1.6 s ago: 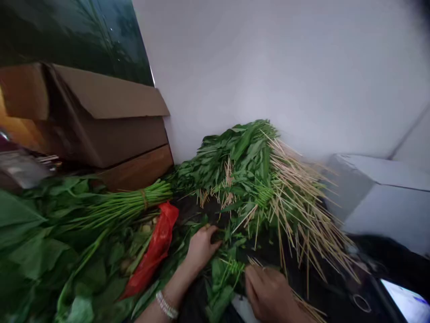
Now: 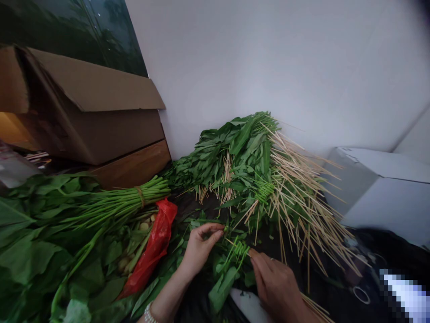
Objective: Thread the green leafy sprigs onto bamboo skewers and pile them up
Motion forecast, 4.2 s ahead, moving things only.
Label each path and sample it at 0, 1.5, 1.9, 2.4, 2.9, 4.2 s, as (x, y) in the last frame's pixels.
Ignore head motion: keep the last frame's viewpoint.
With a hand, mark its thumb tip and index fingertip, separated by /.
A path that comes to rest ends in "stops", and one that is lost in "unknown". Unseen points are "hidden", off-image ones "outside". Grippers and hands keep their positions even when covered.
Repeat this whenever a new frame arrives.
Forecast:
bamboo skewer threaded with leafy sprigs: (240, 250) (240, 249) (240, 250) (238, 251) (238, 248) (243, 241)
green leafy sprig: (222, 231) (224, 237) (224, 238) (225, 241) hidden hidden
left hand: (224, 232)/(224, 229) (226, 235)/(228, 235) (226, 239)/(226, 237) (228, 243)/(226, 241) (219, 229)/(227, 237) (219, 231)/(223, 228)
right hand: (257, 263)/(247, 253) (260, 264)/(247, 252) (260, 265)/(247, 254) (260, 267)/(245, 256) (261, 262)/(251, 254) (267, 262)/(253, 243)

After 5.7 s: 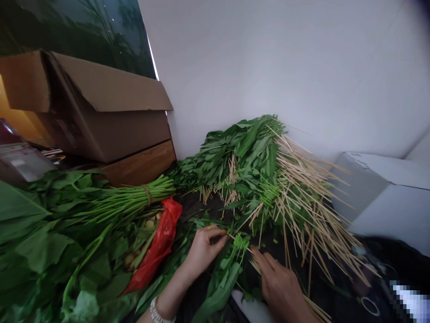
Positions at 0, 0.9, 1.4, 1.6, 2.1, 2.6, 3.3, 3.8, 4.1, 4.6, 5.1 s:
bamboo skewer threaded with leafy sprigs: (241, 245) (240, 247) (240, 246) (237, 255) (231, 275) (239, 246) stops
green leafy sprig: hidden hidden hidden hidden (227, 244) (225, 234) (226, 234) stops
left hand: (228, 236)/(231, 238) (228, 237)/(227, 237) (232, 240)/(231, 240) (222, 226)/(228, 230) (230, 245)/(230, 246) (225, 231)/(226, 230) (229, 233)/(227, 232) (228, 235)/(227, 233) (228, 235)/(226, 233) (228, 236)/(227, 236) (227, 236)/(227, 238)
right hand: (269, 269)/(252, 249) (270, 273)/(250, 250) (268, 270)/(248, 250) (265, 272)/(251, 262) (258, 284)/(248, 282) (264, 267)/(251, 252) stops

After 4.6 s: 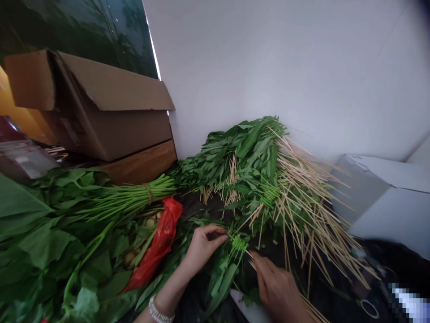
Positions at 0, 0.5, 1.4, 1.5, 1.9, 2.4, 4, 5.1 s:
bamboo skewer threaded with leafy sprigs: (240, 246) (238, 247) (229, 262) (229, 263) (222, 282) (222, 282) (231, 259) (242, 241)
green leafy sprig: hidden hidden hidden hidden hidden (244, 237) hidden (228, 229)
left hand: (228, 236)/(227, 236) (227, 236)/(226, 238) (214, 225)/(221, 217) (216, 229)/(223, 222) (228, 235)/(231, 235) (244, 243)/(245, 238) unknown
right hand: (264, 269)/(249, 253) (265, 271)/(248, 255) (254, 279)/(243, 272) (253, 279)/(243, 272) (253, 290)/(241, 286) (251, 289)/(241, 287) (258, 278)/(245, 266) (263, 265)/(252, 251)

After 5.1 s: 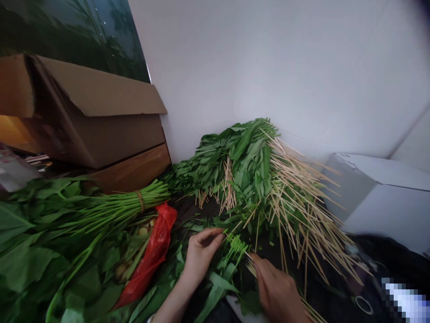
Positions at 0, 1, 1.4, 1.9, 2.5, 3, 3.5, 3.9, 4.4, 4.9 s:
bamboo skewer threaded with leafy sprigs: (238, 246) (238, 247) (233, 254) (230, 256) (231, 257) (229, 256) (242, 247) (251, 242) (250, 243) (255, 244)
bamboo skewer threaded with leafy sprigs: (239, 223) (239, 223) (239, 223) (229, 205) (239, 108) (268, 124) (274, 130) stops
left hand: (223, 236)/(225, 233) (224, 241)/(227, 240) (223, 229)/(227, 231) (226, 216)/(227, 221) (245, 111)/(246, 115) (271, 135)/(268, 137) (243, 171)/(244, 172) (241, 238)/(242, 227) (248, 237)/(245, 237) (240, 238)/(244, 242)
right hand: (260, 270)/(249, 256) (263, 271)/(248, 258) (260, 275)/(246, 262) (262, 280)/(245, 264) (255, 273)/(244, 263) (253, 270)/(244, 262) (271, 273)/(256, 258) (272, 265)/(262, 253) (271, 265)/(260, 252) (276, 265)/(265, 255)

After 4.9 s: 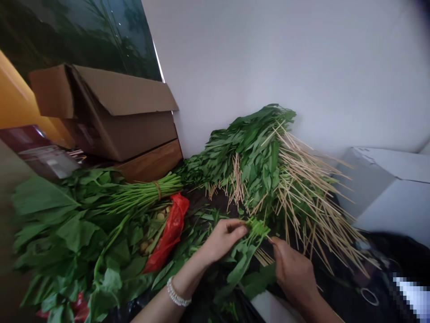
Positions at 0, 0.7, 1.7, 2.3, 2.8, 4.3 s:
bamboo skewer threaded with leafy sprigs: (259, 231) (263, 240) (248, 231) (247, 231) (247, 231) (244, 238)
green leafy sprig: hidden (207, 202) (228, 214) (235, 218) (235, 219) hidden
left hand: (245, 223)/(249, 228) (206, 205)/(208, 202) (228, 211)/(229, 211) (236, 219)/(237, 216) (236, 220)/(237, 218) (215, 208)/(220, 209)
right hand: (278, 249)/(268, 240) (276, 255)/(268, 246) (271, 252)/(260, 243) (270, 252)/(259, 242) (269, 252)/(259, 241) (268, 256)/(258, 248)

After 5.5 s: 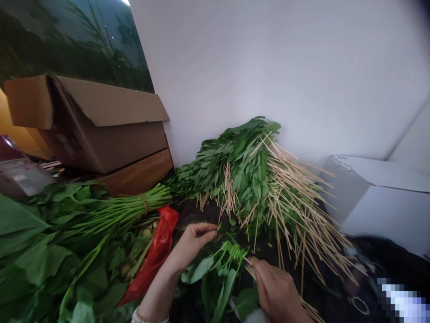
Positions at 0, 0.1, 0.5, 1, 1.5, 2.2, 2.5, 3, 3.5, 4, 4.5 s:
bamboo skewer threaded with leafy sprigs: (235, 252) (236, 252) (238, 248) (237, 248) (235, 248) (235, 250) (235, 248) (216, 223) (251, 194) (216, 214) (194, 140)
green leafy sprig: (218, 229) (221, 233) (223, 235) (225, 237) (225, 239) hidden hidden hidden hidden hidden hidden
left hand: (218, 232)/(220, 229) (223, 235)/(225, 233) (224, 238)/(225, 235) (224, 239)/(227, 236) (225, 240)/(225, 238) (232, 250)/(236, 248) (234, 248)/(236, 256) (207, 215)/(208, 213) (204, 231)/(200, 220) (246, 250)/(252, 253) (207, 166)/(212, 167)
right hand: (260, 272)/(248, 261) (260, 271)/(248, 261) (261, 270)/(249, 259) (261, 270)/(249, 259) (260, 271)/(247, 260) (261, 271)/(247, 261) (260, 270)/(247, 260) (263, 263)/(253, 257) (274, 257)/(264, 248) (259, 271)/(249, 257) (250, 277)/(240, 263)

